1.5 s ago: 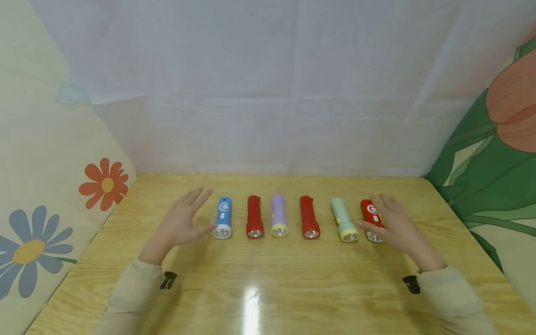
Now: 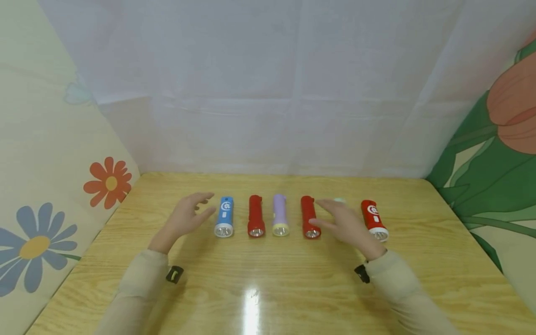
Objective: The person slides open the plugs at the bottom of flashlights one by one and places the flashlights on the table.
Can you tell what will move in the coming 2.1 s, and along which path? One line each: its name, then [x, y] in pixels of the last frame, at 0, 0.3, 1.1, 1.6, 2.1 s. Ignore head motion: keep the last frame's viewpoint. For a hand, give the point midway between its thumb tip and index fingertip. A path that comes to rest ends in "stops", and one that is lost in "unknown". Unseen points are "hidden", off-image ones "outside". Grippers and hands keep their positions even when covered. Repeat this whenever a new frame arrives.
right hand: [316, 213] [304, 213] [272, 214] [252, 217] [237, 218]

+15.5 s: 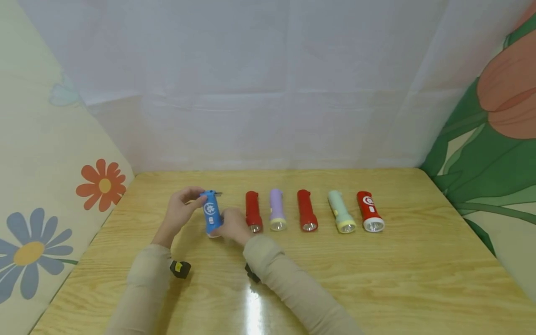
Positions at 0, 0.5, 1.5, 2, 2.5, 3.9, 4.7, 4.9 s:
right hand: [214, 229] [213, 230] [215, 229] [215, 227] [215, 223] [216, 222] [225, 218] [227, 219]

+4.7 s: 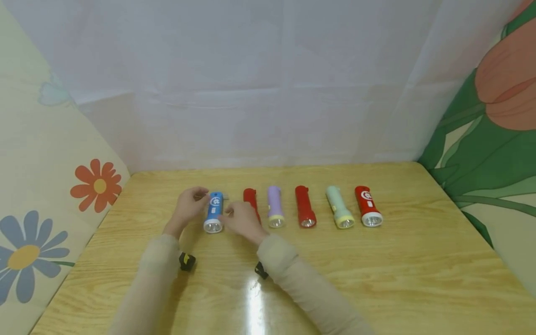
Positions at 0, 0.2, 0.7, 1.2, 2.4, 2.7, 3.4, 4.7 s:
left hand: [209, 195] [209, 197] [217, 204] [223, 210] [226, 206] [228, 201] [236, 187] [248, 193]
right hand: [222, 216] [225, 217] [233, 218] [244, 220] [255, 223] stops

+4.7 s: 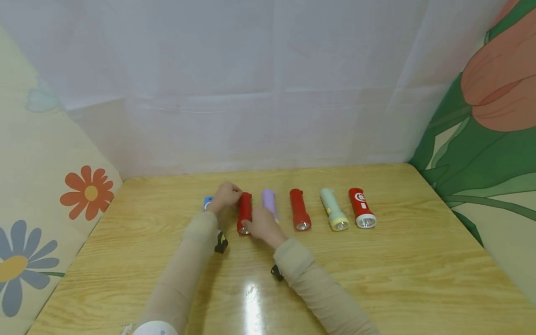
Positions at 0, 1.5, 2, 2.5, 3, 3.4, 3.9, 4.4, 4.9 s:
left hand: [242, 196] [240, 191] [238, 189] [236, 188] stops

